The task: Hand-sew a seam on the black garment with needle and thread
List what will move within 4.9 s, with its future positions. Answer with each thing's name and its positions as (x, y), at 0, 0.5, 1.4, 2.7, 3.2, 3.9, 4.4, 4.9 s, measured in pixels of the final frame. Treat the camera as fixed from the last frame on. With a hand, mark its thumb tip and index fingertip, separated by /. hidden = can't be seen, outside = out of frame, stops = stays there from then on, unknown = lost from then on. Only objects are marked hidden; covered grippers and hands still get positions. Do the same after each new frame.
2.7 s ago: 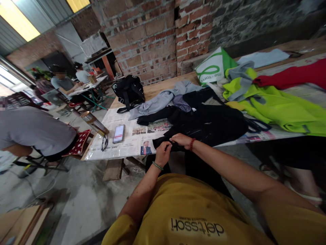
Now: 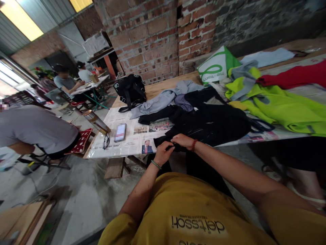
sewing needle with thread: hidden hidden (183, 124) (176, 152) (178, 151) (176, 153) stops
right hand: (170, 141)/(175, 143) (171, 140)/(176, 143) (185, 127)/(183, 126) (177, 153)/(178, 157) (180, 153)/(180, 157) (175, 154)/(178, 157) (176, 155)/(179, 158) (176, 157)/(178, 159)

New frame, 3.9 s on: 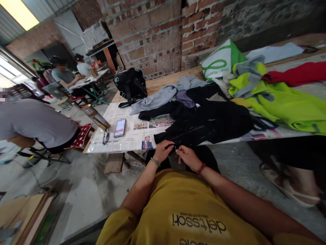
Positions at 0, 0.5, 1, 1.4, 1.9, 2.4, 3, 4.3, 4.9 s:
left hand: (173, 146)/(175, 144) (170, 144)/(173, 143) (173, 146)/(173, 141) (173, 146)/(174, 145) (176, 155)/(177, 150) (171, 147)/(172, 147) (174, 150)/(175, 151) (175, 151)/(175, 150) (165, 142)/(166, 140)

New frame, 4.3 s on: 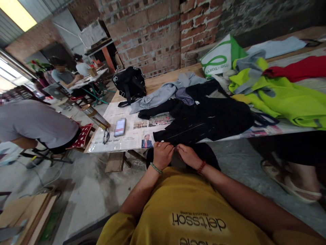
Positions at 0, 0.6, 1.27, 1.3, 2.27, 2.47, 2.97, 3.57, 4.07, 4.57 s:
sewing needle with thread: (176, 146) (176, 144) (167, 127) (167, 127) hidden hidden (173, 128) (191, 117) (170, 149) (170, 146)
left hand: (174, 149)/(175, 148) (165, 140)/(165, 139) (166, 140)/(165, 134) (166, 140)/(165, 134) unknown
right hand: (177, 148)/(177, 153) (180, 146)/(176, 147) (169, 127)/(171, 128) (168, 127)/(170, 129) (162, 136)/(163, 139) (167, 139)/(165, 139) (176, 129)/(175, 129) (190, 118)/(192, 120) (172, 151)/(173, 154) (172, 147)/(171, 150)

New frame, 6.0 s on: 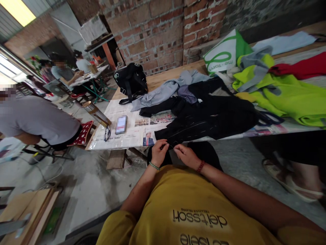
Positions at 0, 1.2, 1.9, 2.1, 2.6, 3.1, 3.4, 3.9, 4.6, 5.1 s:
sewing needle with thread: (173, 148) (172, 147) (173, 146) (174, 146) (174, 147) (174, 147) (174, 147) (174, 147) (173, 147) (180, 123)
right hand: (175, 150)/(174, 152) (174, 149)/(174, 153) (175, 148)/(174, 151) (175, 148)/(175, 151) (175, 149)/(175, 152) (175, 149)/(175, 152) (175, 148)/(174, 151) (175, 151)/(175, 153) (175, 147)/(174, 149) (182, 125)/(179, 124)

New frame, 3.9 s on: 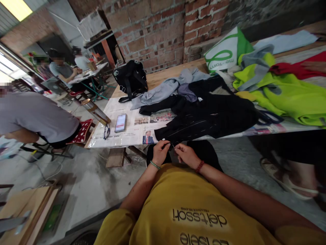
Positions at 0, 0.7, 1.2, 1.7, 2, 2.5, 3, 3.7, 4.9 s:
sewing needle with thread: (174, 146) (172, 145) (179, 121) hidden hidden hidden hidden hidden (173, 129)
left hand: (169, 144)/(171, 143) (170, 146)/(171, 143) (168, 142)/(170, 140) (169, 135)/(170, 132) (169, 136)/(167, 129) (170, 137)/(170, 135) (169, 136)/(168, 135) (171, 137)/(170, 138) (172, 138)/(168, 139)
right hand: (175, 149)/(174, 151) (174, 145)/(173, 147) (182, 124)/(179, 123) (172, 131)/(170, 131) (172, 128)/(172, 129) (172, 130)/(172, 130) (173, 130)/(174, 130) (172, 132)/(172, 132) (173, 127)/(174, 128)

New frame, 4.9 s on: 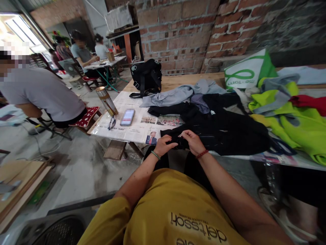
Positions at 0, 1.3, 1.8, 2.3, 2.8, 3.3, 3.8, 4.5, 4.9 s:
sewing needle with thread: (180, 135) (175, 139) (178, 133) (180, 134) (171, 131) (183, 123) (182, 134) (174, 142) (177, 139)
left hand: (177, 144)/(173, 144) (175, 141)/(175, 142) (175, 141)/(175, 142) (175, 142)/(175, 142) (174, 141)/(173, 143) (175, 142)/(173, 141) (171, 136)/(170, 138) (171, 139)/(171, 137) (172, 139)/(171, 138)
right hand: (181, 133)/(182, 135) (176, 134)/(178, 135) (178, 131)/(179, 132) (180, 129)/(182, 130) (175, 129)/(176, 128) (187, 123)/(183, 122) (184, 135)/(180, 132) (175, 144)/(171, 145) (180, 141)/(175, 139)

